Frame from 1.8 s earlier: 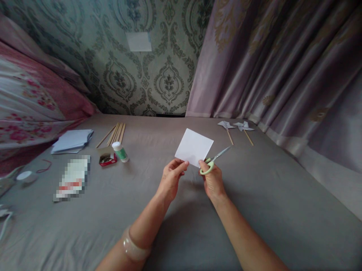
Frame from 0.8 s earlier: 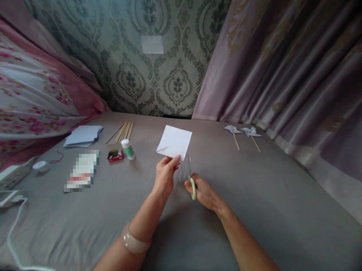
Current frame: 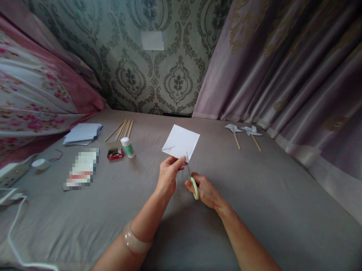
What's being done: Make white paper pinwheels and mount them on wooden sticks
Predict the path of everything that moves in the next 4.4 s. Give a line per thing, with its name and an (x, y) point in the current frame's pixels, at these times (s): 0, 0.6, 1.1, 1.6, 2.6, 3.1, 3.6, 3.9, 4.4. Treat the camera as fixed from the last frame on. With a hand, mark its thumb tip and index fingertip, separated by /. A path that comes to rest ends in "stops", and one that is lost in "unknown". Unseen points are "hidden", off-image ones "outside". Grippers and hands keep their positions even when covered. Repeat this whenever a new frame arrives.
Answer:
white paper square: (181, 143) (181, 142) (180, 142) (188, 145) (189, 146) (189, 146) (189, 146) (191, 146) (176, 140)
green-handled scissors: (191, 178) (191, 177) (191, 176) (194, 174) (195, 172) (195, 172) (194, 172) (194, 172) (200, 169)
left hand: (186, 158)/(184, 160) (187, 157)/(185, 160) (186, 156)/(184, 160) (192, 161)/(190, 163) (193, 162)/(191, 165) (194, 161)/(190, 165) (194, 161)/(190, 165) (190, 158)/(187, 165) (182, 155)/(178, 159)
right hand: (183, 181)/(193, 189) (183, 181)/(193, 188) (182, 182)/(192, 189) (186, 178)/(194, 187) (186, 176)/(193, 183) (186, 176)/(193, 183) (186, 176)/(193, 184) (185, 177)/(192, 183) (192, 171)/(195, 181)

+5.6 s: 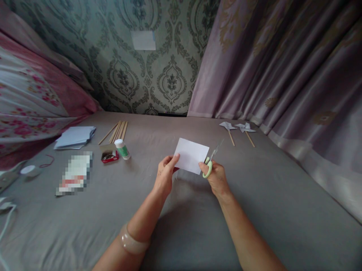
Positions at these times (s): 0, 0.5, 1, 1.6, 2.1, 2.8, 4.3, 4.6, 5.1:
white paper square: (191, 156) (194, 150) (185, 145) (175, 139) (177, 141) (178, 141) (186, 144) stops
green-handled scissors: (210, 160) (215, 161) (208, 161) (187, 177) (188, 176) (188, 174) (191, 172) stops
left hand: (180, 156)/(182, 158) (194, 166)/(191, 168) (187, 160)/(183, 164) (179, 155)/(175, 159) (181, 156)/(177, 161) (182, 157)/(178, 161) (189, 161)/(186, 164) stops
right hand: (200, 164)/(206, 169) (202, 161)/(204, 167) (197, 161)/(199, 169) (179, 181)/(186, 188) (180, 179)/(190, 187) (179, 179)/(190, 187) (182, 176)/(189, 182) stops

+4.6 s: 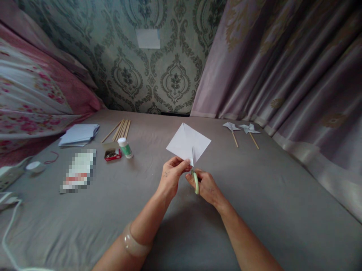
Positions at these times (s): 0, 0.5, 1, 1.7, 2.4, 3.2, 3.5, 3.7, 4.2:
white paper square: (188, 144) (187, 144) (187, 144) (189, 144) (176, 137) (195, 152) (193, 153) (192, 153) (198, 151)
green-handled scissors: (194, 172) (194, 171) (194, 171) (194, 171) (195, 173) (220, 158) (213, 159) (211, 161) (218, 161)
left hand: (191, 161)/(188, 164) (190, 160)/(187, 163) (190, 160)/(187, 164) (189, 160)/(186, 164) (179, 154)/(177, 158) (183, 161)/(186, 159) (181, 158)/(180, 156) (179, 155)/(178, 154) (185, 155)/(184, 158)
right hand: (185, 176)/(192, 183) (185, 175)/(192, 184) (184, 175)/(192, 183) (185, 176)/(192, 183) (187, 174)/(192, 184) (208, 160)/(209, 163) (203, 164)/(207, 169) (201, 166)/(206, 171) (205, 162)/(208, 168)

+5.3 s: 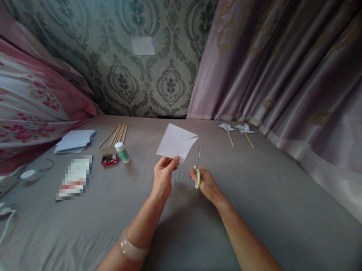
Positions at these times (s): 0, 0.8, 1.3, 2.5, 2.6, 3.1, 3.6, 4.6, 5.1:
white paper square: (177, 142) (177, 146) (178, 146) (176, 143) (176, 143) (184, 147) stops
green-handled scissors: (198, 168) (188, 179) (189, 178) (188, 177) (188, 177) (191, 175) stops
left hand: (180, 158)/(177, 162) (182, 159)/(178, 162) (183, 160)/(179, 162) (181, 159)/(178, 159) (181, 159)/(178, 159) (188, 163)/(185, 163) (187, 163)/(185, 164) (187, 162)/(183, 162) (185, 161)/(180, 165)
right hand: (189, 169)/(194, 180) (180, 183)/(190, 191) (182, 182)/(190, 191) (180, 183)/(191, 191) (180, 183)/(191, 191) (182, 180)/(189, 188) stops

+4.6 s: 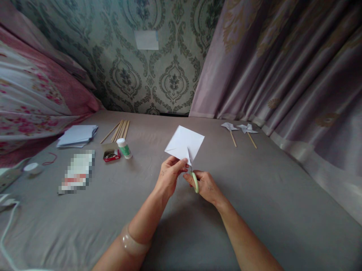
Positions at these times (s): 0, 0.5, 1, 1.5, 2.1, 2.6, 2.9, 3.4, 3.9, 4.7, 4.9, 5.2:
white paper square: (184, 145) (184, 144) (175, 144) (173, 146) (191, 157) (187, 162) (185, 168) stops
green-handled scissors: (192, 172) (192, 171) (189, 178) (216, 175) (244, 181) (244, 182) (244, 182) (244, 183) stops
green and white glue stick: (124, 148) (124, 148) (124, 148) (124, 148) (124, 148) (124, 148) (124, 148) (124, 148) (124, 148) (141, 148) (146, 148) (178, 163)
left hand: (189, 160)/(186, 160) (187, 159)/(182, 162) (177, 154)/(172, 157) (175, 154)/(167, 158) (185, 162)/(180, 159) (181, 165)/(179, 162) (179, 170)/(176, 168) (163, 153)/(163, 157) (114, 146)/(109, 141) unknown
right hand: (183, 176)/(192, 186) (183, 176)/(193, 186) (183, 188)/(195, 192) (207, 176)/(219, 182) (237, 187)/(248, 189) (238, 186)/(249, 190) (238, 187)/(247, 190) (238, 189)/(246, 191) (235, 179)/(236, 179) (202, 158)/(204, 160) (202, 157)/(198, 162) (194, 163)/(184, 169)

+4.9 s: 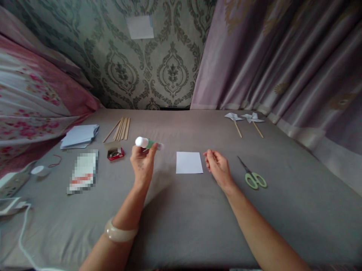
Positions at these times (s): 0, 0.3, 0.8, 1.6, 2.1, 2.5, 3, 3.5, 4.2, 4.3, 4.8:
green and white glue stick: (149, 144) (183, 158) (190, 161) (193, 152) (188, 155) (189, 155) (191, 155) (190, 156) (192, 152) stops
left hand: (155, 145)/(150, 145) (188, 162)/(184, 155) (191, 168)/(185, 156) (182, 176)/(184, 178) (183, 175)/(185, 174) (186, 178)/(189, 170) stops
right hand: (207, 150)/(203, 156) (199, 156)/(189, 163) (201, 154)/(200, 160) (190, 153)/(191, 148) (186, 157)/(186, 152) (186, 160)/(187, 157) (188, 160)/(190, 158) (187, 160)/(190, 158) (189, 158)/(190, 156) stops

